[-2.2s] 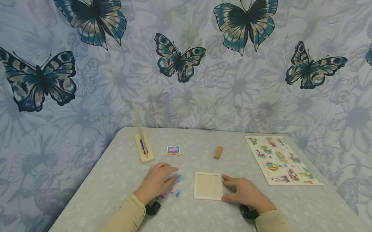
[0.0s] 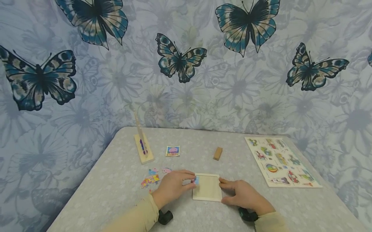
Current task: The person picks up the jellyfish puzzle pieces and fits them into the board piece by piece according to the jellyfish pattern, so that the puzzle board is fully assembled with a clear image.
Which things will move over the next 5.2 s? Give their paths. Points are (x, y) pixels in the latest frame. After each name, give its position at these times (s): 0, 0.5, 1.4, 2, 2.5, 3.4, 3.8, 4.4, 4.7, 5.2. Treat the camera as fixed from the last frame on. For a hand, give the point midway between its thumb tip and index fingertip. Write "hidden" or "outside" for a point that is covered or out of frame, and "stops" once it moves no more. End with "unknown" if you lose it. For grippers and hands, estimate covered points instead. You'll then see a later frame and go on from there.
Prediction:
blue and pink corner puzzle piece: (195, 182) (212, 184) (212, 180) stops
pink jellyfish eyes puzzle piece: (167, 170) (167, 170) (167, 170) (168, 171) (168, 171) (171, 170) (179, 169) (205, 179) stops
left hand: (191, 183) (207, 186) (207, 183) (171, 166) (161, 170) (164, 168) (174, 169) (198, 175) (198, 175) (200, 179)

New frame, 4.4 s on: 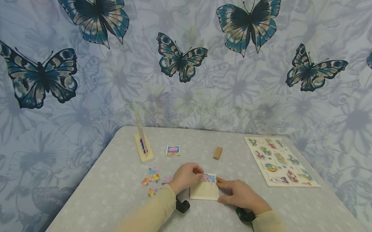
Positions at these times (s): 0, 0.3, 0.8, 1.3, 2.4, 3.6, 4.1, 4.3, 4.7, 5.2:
mostly blue corner puzzle piece: (153, 171) (153, 171) (153, 171) (153, 171) (154, 171) (158, 167) (187, 176) (195, 178) stops
left hand: (198, 174) (198, 175) (200, 178) (201, 177) (147, 169) (154, 168) (182, 176) (189, 177) (191, 178) (194, 179)

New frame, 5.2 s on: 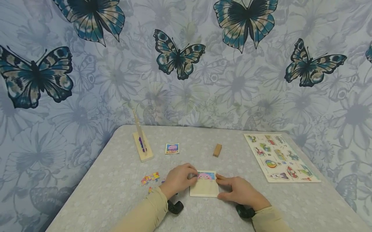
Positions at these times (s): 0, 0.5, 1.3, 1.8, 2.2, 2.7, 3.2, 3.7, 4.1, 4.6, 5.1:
left hand: (194, 177) (194, 178) (193, 173) (163, 154) (149, 162) (153, 167) (158, 174) (171, 189) (171, 192) stops

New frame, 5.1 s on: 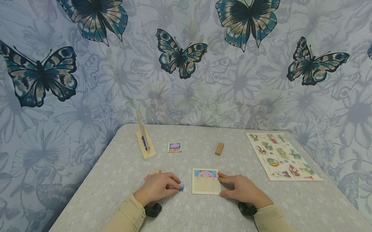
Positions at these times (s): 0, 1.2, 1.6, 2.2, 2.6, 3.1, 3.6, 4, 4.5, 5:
pink and dark blue edge puzzle piece: (181, 188) (202, 179) (212, 181) stops
left hand: (175, 190) (197, 180) (206, 181) (210, 180) (209, 181) (206, 182) (208, 178) (192, 162) (150, 160) (165, 177)

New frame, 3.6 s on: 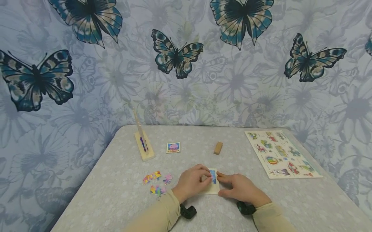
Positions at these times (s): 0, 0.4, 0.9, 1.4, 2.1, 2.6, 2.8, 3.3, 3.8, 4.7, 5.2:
pink and purple jellyfish body puzzle piece: (168, 179) (168, 179) (168, 179) (168, 179) (168, 179) (167, 179) (168, 179) (172, 174) (200, 176) (206, 178) (207, 179)
left hand: (207, 178) (190, 162) (148, 161) (163, 178) (164, 177) (164, 175) (164, 174) (168, 170) (195, 170) (201, 174) (202, 176)

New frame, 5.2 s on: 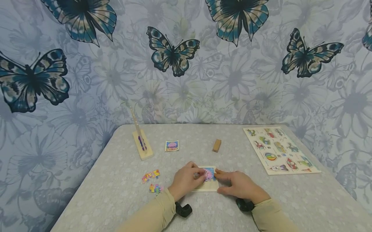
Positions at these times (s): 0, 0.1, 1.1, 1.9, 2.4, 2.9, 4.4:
left hand: (201, 174) (201, 174) (203, 178) (202, 176) (201, 178) (178, 160) (155, 187)

